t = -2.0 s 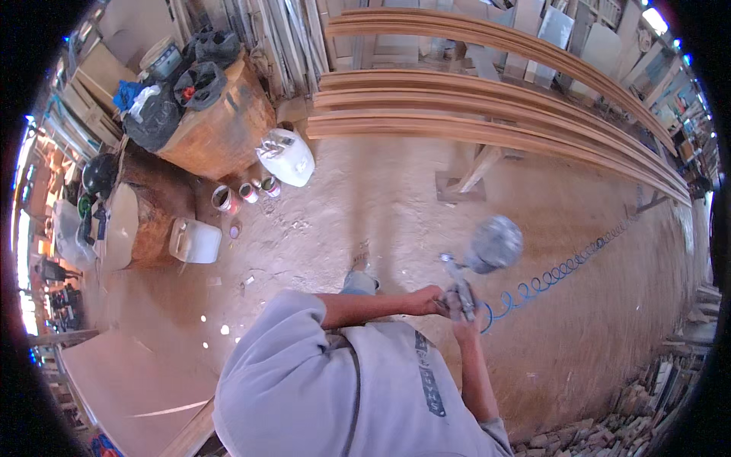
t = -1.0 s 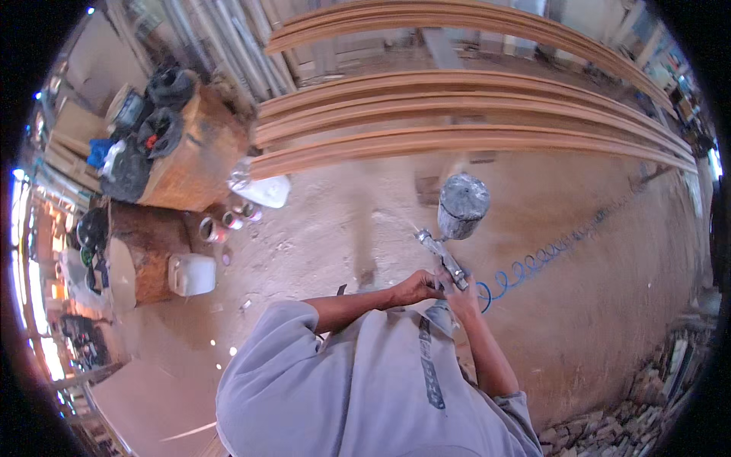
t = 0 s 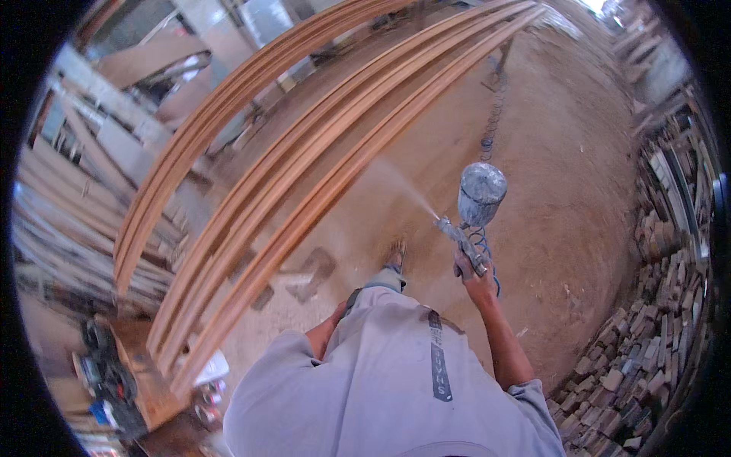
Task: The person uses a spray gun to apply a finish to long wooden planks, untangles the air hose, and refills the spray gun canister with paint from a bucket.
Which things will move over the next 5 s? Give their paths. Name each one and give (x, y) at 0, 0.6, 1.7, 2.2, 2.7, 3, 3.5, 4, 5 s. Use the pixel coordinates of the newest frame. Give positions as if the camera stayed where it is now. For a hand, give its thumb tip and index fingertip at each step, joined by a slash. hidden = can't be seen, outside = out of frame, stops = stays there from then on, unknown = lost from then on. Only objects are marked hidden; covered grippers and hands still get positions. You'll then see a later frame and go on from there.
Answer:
metal spray gun with canister: (471, 219) (546, 122) (422, 143) (454, 127) (464, 114) (466, 115) (478, 120) (508, 90) (516, 43)
blue coiled air hose: (488, 146) (517, 151) (483, 109) (480, 114) (438, 169) (416, 196) (409, 194) (444, 166) (474, 126)
left hand: (355, 312)/(352, 308) (414, 240)/(409, 235) (406, 275)/(397, 275) (385, 258)/(379, 255) (403, 215)/(404, 206) (402, 227)/(405, 218) (367, 235)/(366, 234) (378, 227)/(375, 228) (414, 216)/(408, 219)
right hand: (457, 257)/(457, 258) (529, 146)/(527, 149) (446, 171)/(441, 172) (458, 154)/(457, 154) (454, 140)/(453, 140) (451, 142)/(452, 149) (465, 132)/(464, 139) (497, 100)/(498, 105) (506, 48)/(506, 53)

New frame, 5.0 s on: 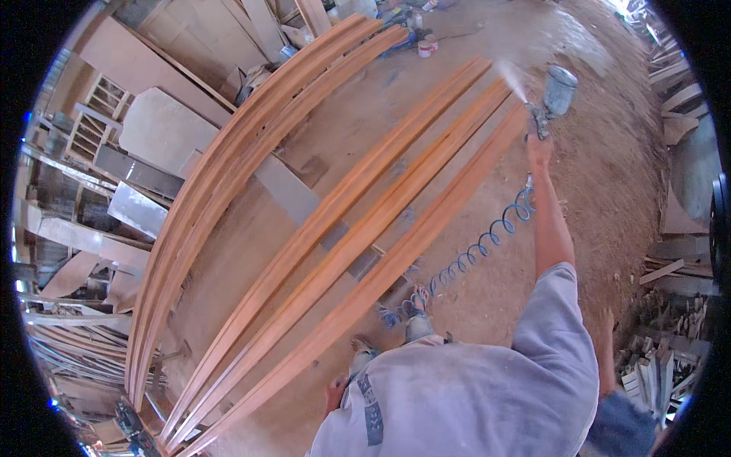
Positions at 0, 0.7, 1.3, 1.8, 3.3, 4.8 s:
metal spray gun with canister: (549, 110) (363, 278) (225, 377) (219, 367) (486, 142) (345, 366)
blue coiled air hose: (445, 278) (361, 373) (305, 416) (303, 406) (411, 304) (358, 401)
left hand: (346, 378)/(343, 375) (333, 435)/(333, 430) outside/(373, 456) outside (326, 409)/(323, 406) (347, 439)/(346, 435)
right hand: (529, 120)/(528, 128) (359, 304)/(371, 308) (244, 396)/(252, 396) (233, 384)/(242, 384) (468, 159)/(469, 168) (353, 393)/(357, 391)

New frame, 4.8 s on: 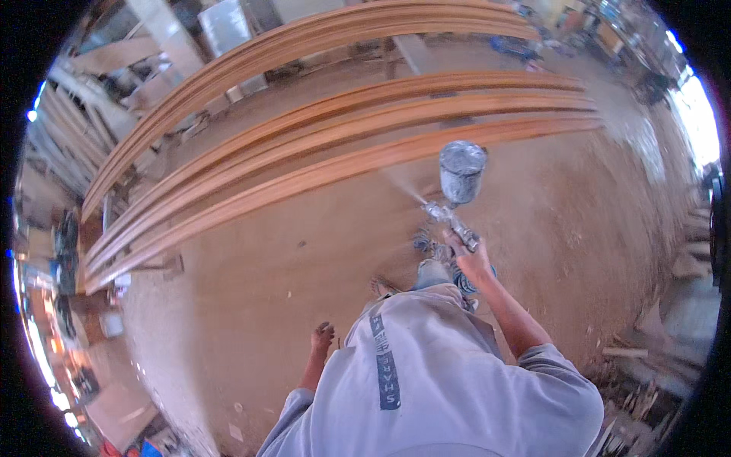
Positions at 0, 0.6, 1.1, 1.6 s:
metal spray gun with canister: (456, 199) (330, 194) (487, 149) (569, 147)
blue coiled air hose: (440, 251) (424, 229) (442, 235) (463, 237)
left hand: (330, 326)/(329, 322) (336, 344)/(333, 341) (344, 301)/(343, 301) (359, 301)/(353, 298)
right hand: (444, 236)/(443, 239) (337, 230)/(338, 233) (477, 174)/(478, 187) (548, 160)/(542, 167)

